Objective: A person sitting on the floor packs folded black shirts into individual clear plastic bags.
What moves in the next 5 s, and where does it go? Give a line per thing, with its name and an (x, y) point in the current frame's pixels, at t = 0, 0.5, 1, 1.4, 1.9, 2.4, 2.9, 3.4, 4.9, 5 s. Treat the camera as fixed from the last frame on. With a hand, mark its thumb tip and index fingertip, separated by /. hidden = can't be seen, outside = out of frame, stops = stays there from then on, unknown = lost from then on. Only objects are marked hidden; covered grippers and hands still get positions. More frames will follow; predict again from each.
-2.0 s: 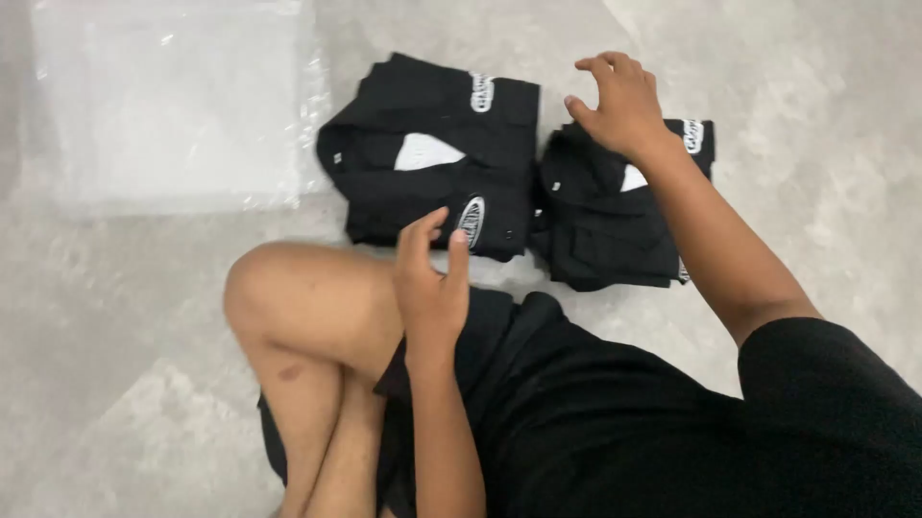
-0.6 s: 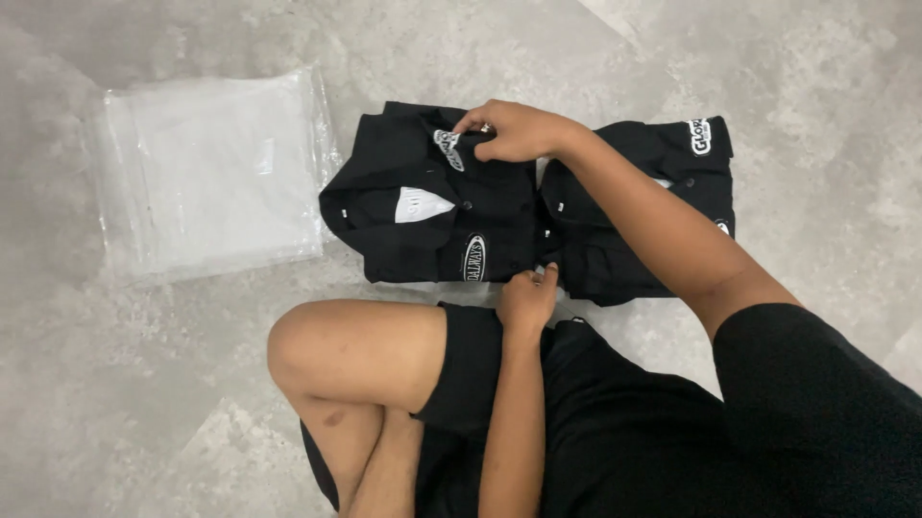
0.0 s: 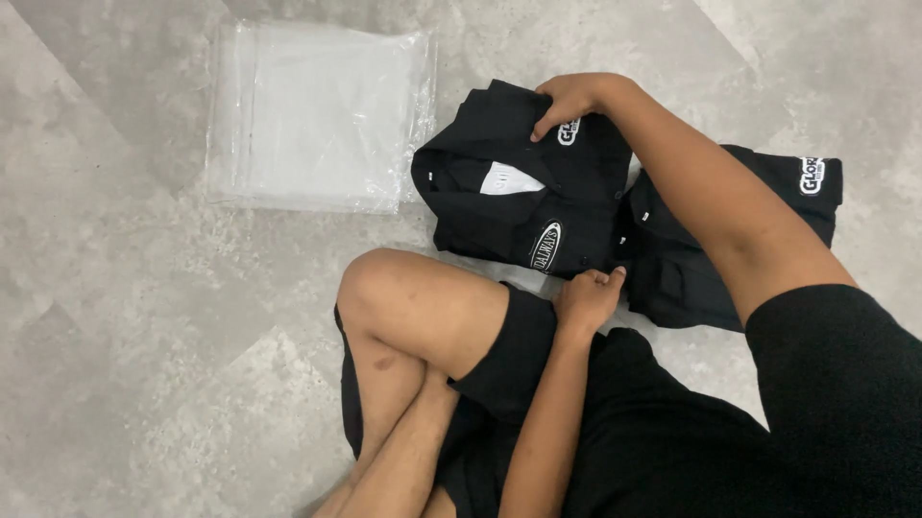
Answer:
folded black shirt: (526, 180) (534, 172) (548, 168) (564, 178) (568, 176) (596, 165) (596, 183) (611, 187) (591, 189) (596, 189)
left hand: (621, 268)/(613, 286) (609, 263)/(606, 275) (556, 241)/(546, 231) (542, 241)/(525, 242) (535, 245)/(501, 265) (547, 245)/(529, 242) (580, 224)/(565, 224) (598, 241)/(576, 227) (557, 226)/(534, 224) (585, 230)/(557, 210)
right hand: (533, 140)/(531, 118) (540, 124)/(530, 114) (567, 114)/(552, 114) (590, 130)/(587, 122) (561, 116)/(576, 113) (616, 103)/(626, 90) (619, 128)/(618, 114) (619, 136)/(618, 115) (595, 137)/(615, 116) (600, 134)/(610, 118)

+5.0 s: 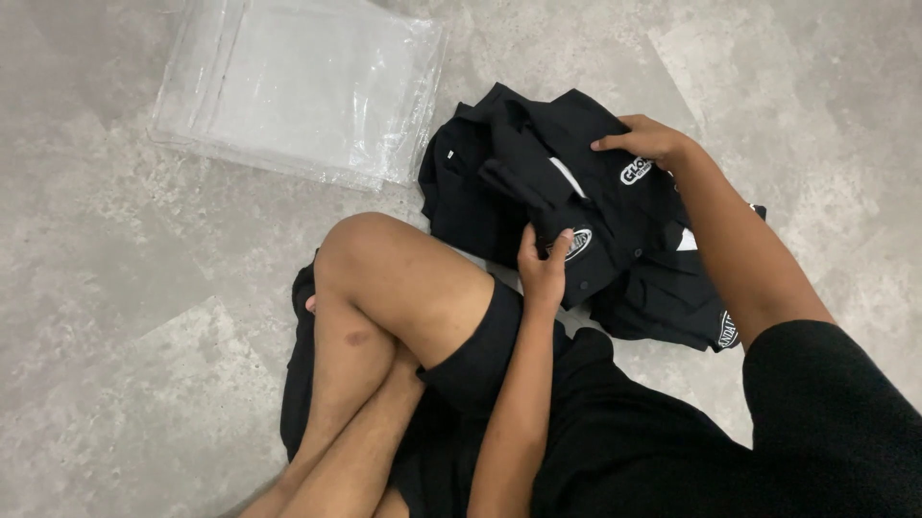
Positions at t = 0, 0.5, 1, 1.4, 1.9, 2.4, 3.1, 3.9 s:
folded black shirt: (583, 194) (552, 177) (171, 354) (206, 367) (191, 377) stops
left hand: (573, 229)/(545, 210) (502, 248)/(494, 219) (203, 455)/(176, 439) (187, 438)/(172, 455) (152, 438)/(152, 453) (155, 438)/(126, 449) (277, 216)/(273, 204) (433, 161)/(392, 154)
right hand: (588, 148)/(595, 138) (594, 119)/(578, 98) (155, 300)/(126, 262) (227, 306)/(227, 281) (205, 312)/(205, 302) (206, 317)/(174, 300) (544, 89)/(573, 59) (545, 93)/(569, 63)

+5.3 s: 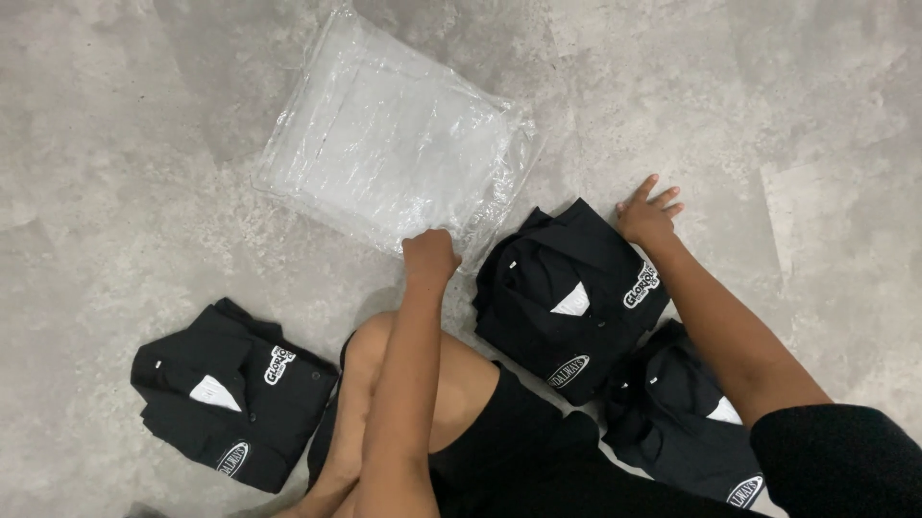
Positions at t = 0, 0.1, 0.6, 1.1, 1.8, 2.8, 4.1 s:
clear plastic bag: (401, 144) (400, 141) (399, 143) (421, 161) (432, 166) (158, 488) (224, 363)
left hand: (452, 258)/(444, 261) (449, 256)/(444, 260) (456, 238)/(450, 231) (491, 282)/(495, 281) (477, 308)/(482, 307) outside/(241, 468) (201, 452)/(207, 442)
right hand: (619, 206)/(654, 181) (619, 205)/(654, 180) (618, 203)/(657, 179) (568, 144)/(565, 160) (600, 148)/(586, 154) outside (292, 338)/(305, 308)

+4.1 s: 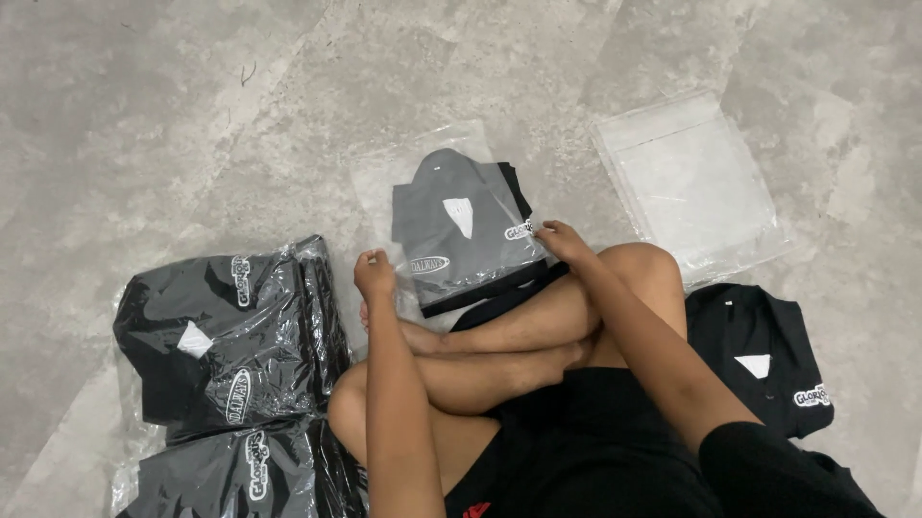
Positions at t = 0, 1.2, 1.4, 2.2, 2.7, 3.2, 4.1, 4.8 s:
folded black shirt: (464, 233) (494, 204) (489, 211) (498, 212) (566, 195) stops
clear plastic bag: (439, 216) (479, 169) (474, 178) (403, 218) (414, 216) (422, 218) (399, 221) (402, 223)
left hand: (378, 254)/(379, 254) (491, 264)/(470, 232) (469, 253)/(445, 241) (424, 255)/(397, 247) (434, 268)/(414, 235) (431, 278)/(428, 242) (457, 256)/(437, 249) (515, 266)/(497, 269)
right hand: (535, 229)/(543, 223) (502, 277)/(498, 285) (518, 236)/(520, 241) (508, 256)/(505, 238) (549, 242)/(557, 220) (521, 228)/(531, 208) (513, 221)/(521, 193) (514, 175)/(504, 141)

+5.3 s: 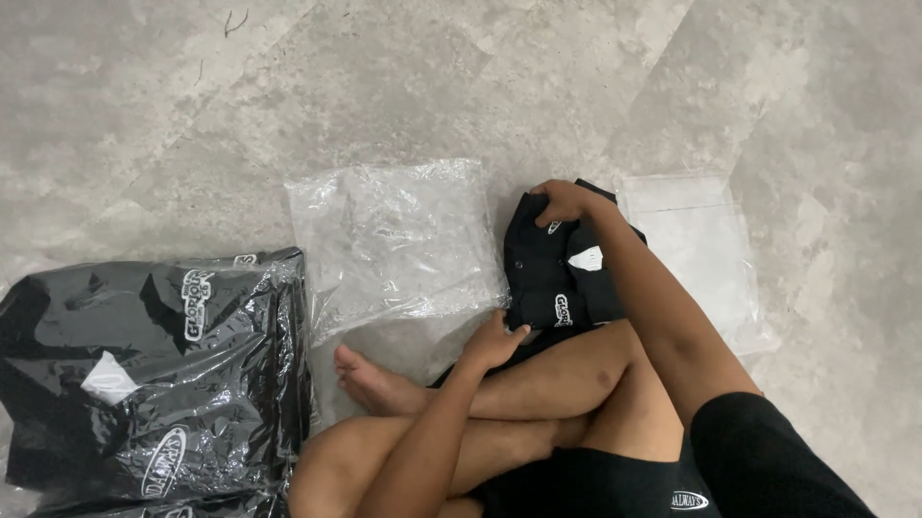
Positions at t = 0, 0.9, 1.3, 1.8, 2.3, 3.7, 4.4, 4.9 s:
folded black shirt: (571, 259) (582, 287) (596, 281) (595, 273) (608, 275) (615, 292) stops
clear plastic bag: (395, 248) (395, 248) (395, 248) (399, 242) (401, 252) (421, 275) stops
left hand: (529, 324)/(502, 314) (522, 331)/(513, 340) (540, 302)/(540, 313) (513, 279)/(518, 287) (493, 329)/(466, 314) (517, 327)/(511, 327) (517, 344)/(497, 323) (503, 327)/(503, 328)
right hand: (536, 224)/(527, 206) (552, 302)/(536, 276) (559, 298)/(546, 270) (551, 293)/(542, 254) (570, 290)/(565, 251) (586, 314)/(565, 284) (588, 313)/(566, 280) (595, 301)/(578, 269)

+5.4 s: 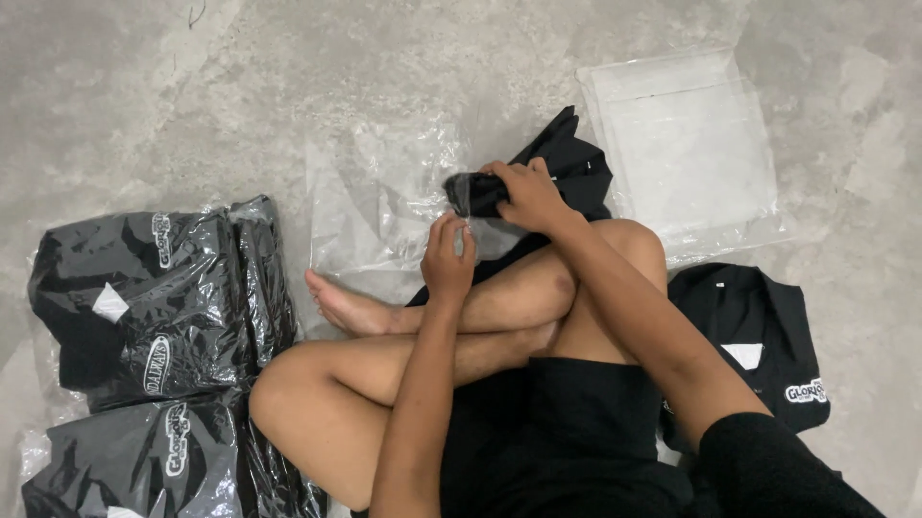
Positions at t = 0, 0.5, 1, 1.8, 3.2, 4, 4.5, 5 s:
folded black shirt: (536, 176) (516, 172) (497, 159) (476, 186) (472, 179) (472, 176) (433, 179) (435, 189)
clear plastic bag: (389, 197) (404, 152) (408, 139) (399, 196) (412, 162) (410, 159) (373, 127) (379, 132)
left hand: (464, 230)/(463, 226) (466, 220)/(468, 220) (475, 211)/(476, 210) (454, 235)/(432, 220) (427, 227)/(425, 237) (439, 223)/(437, 234) (388, 211)/(388, 225) (386, 215)/(385, 231)
right hand: (504, 204)/(484, 171) (468, 185)/(457, 168) (458, 168)/(457, 141) (498, 207)/(516, 147) (467, 241)/(464, 217) (510, 187)/(555, 147) (482, 172)/(505, 179) (490, 175)/(498, 158)

